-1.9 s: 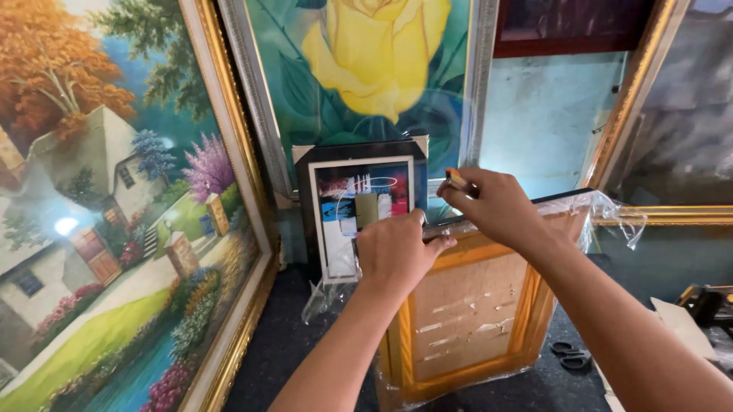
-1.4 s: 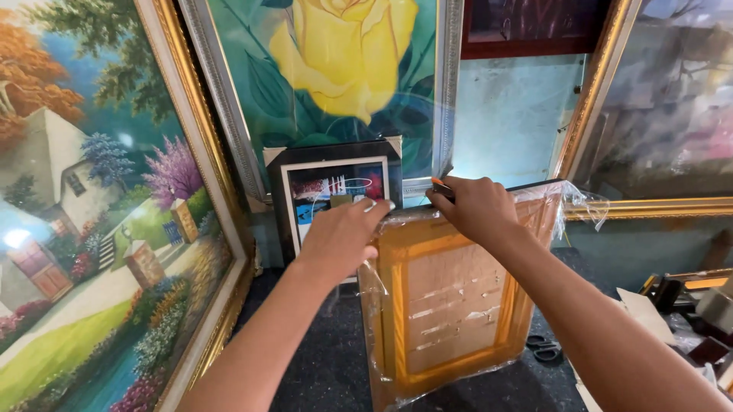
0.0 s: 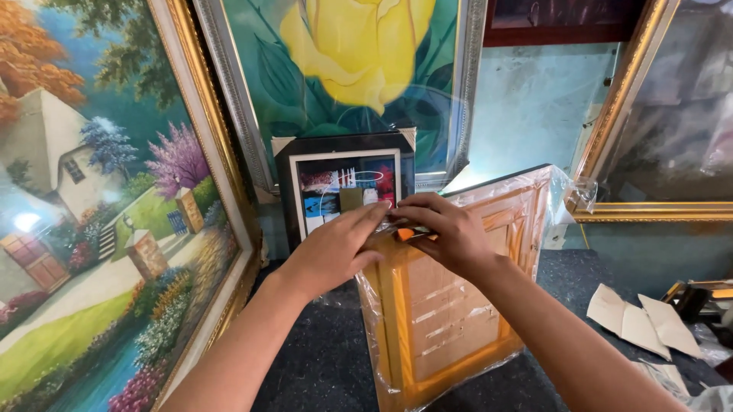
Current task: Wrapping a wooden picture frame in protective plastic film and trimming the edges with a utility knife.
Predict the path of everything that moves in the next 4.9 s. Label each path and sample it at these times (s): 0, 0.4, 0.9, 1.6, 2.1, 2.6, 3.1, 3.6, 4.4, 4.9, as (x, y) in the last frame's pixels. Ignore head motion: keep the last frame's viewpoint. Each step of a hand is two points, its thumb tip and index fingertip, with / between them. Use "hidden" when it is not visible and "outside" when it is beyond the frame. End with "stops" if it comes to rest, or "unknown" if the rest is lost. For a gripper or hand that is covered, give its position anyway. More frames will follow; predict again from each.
wooden picture frame wrapped in plastic film: (456, 292) (445, 288) (440, 283) (441, 287) (444, 295) (470, 305) (470, 307) (470, 308) (467, 306) (474, 309)
orange and silver metal hand tool: (415, 232) (414, 235) (409, 236) (409, 247) (405, 263) (449, 270) (443, 278) (458, 267) (420, 232) (423, 237)
left hand: (382, 258)/(387, 211) (372, 241)/(384, 226) (380, 233)/(383, 226) (390, 235)/(382, 232) (394, 222)/(379, 242) (405, 225)/(397, 235) (401, 223)/(401, 231) (402, 227)/(405, 234) (399, 230)/(402, 232) (416, 247)/(404, 246)
right hand: (406, 233)/(395, 216) (411, 232)/(393, 214) (409, 224)/(389, 220) (403, 230)/(391, 234) (411, 244)/(388, 238) (432, 255)/(435, 249) (435, 232)/(412, 244) (445, 223)/(432, 230) (436, 230)/(418, 224) (438, 234)/(423, 232)

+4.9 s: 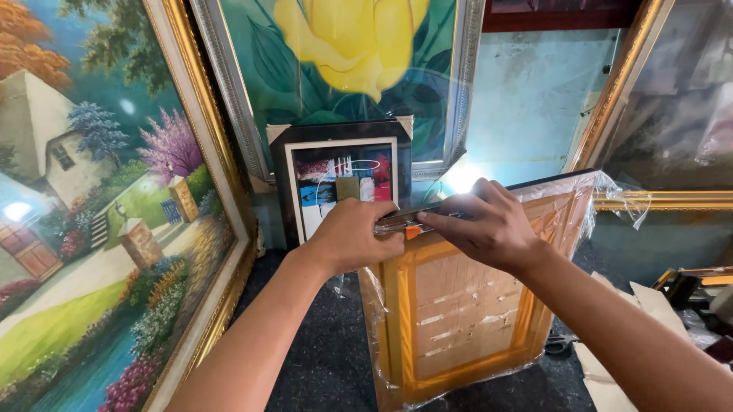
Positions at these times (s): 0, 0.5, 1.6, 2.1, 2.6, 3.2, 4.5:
orange and silver metal hand tool: (421, 223) (418, 218) (419, 213) (492, 193) (493, 268) (452, 209) (442, 209)
left hand: (415, 233)/(403, 232) (423, 227)/(401, 227) (418, 236)/(399, 220) (423, 245)/(407, 196) (433, 195)/(411, 210) (430, 211)/(417, 206) (452, 220)/(416, 208)
right hand: (437, 220)/(421, 218) (427, 234)/(421, 199) (421, 232)/(421, 198) (488, 199)/(481, 190) (494, 200)/(492, 226) (459, 210)/(447, 203) (453, 222)/(441, 194)

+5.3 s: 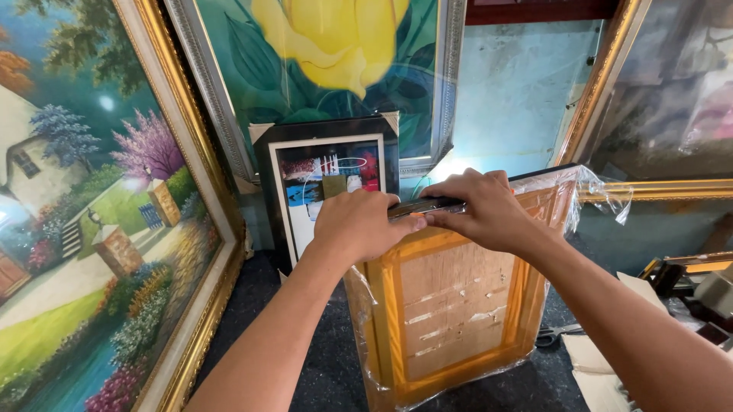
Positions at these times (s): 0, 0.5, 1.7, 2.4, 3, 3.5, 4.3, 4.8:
wooden picture frame wrapped in plastic film: (458, 292) (459, 297) (437, 304) (426, 302) stops
orange and silver metal hand tool: (428, 207) (457, 187) (409, 194) (400, 199) (399, 197) (400, 198) (412, 301) (389, 220)
left hand: (421, 218)/(396, 204) (410, 252)/(396, 205) (344, 273)/(304, 269) (313, 243)/(315, 258) (335, 230)/(313, 252) (327, 236)/(322, 232) (321, 240)/(322, 227) (326, 245)/(326, 227)
right hand: (423, 220)/(425, 193) (454, 191)/(449, 179) (403, 200)/(411, 204) (392, 203)/(404, 208) (389, 199)/(409, 208) (388, 202)/(403, 204) (411, 230)/(415, 263) (383, 232)/(377, 213)

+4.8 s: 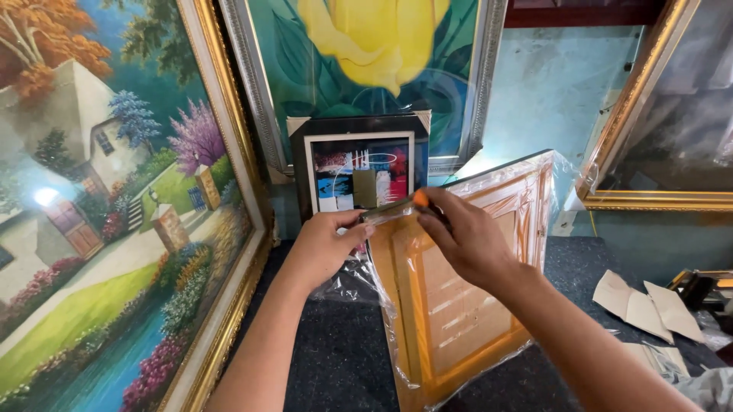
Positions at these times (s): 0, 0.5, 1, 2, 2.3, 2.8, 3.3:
wooden picture frame wrapped in plastic film: (460, 284) (472, 283) (477, 284) (468, 285) (469, 289) (469, 291) (423, 295)
orange and silver metal hand tool: (431, 207) (400, 228) (403, 234) (409, 224) (406, 225) (400, 230) (458, 293)
left hand: (370, 227)/(368, 213) (378, 235)/(376, 217) (386, 244)/(382, 224) (409, 238)/(389, 232) (400, 237)/(385, 230) (401, 251)/(381, 229) (352, 236)/(345, 231)
right hand: (425, 218)/(419, 200) (402, 233)/(396, 220) (408, 239)/(401, 227) (400, 245)/(395, 217) (394, 243)/(398, 219) (407, 235)/(402, 218) (435, 268)/(436, 268)

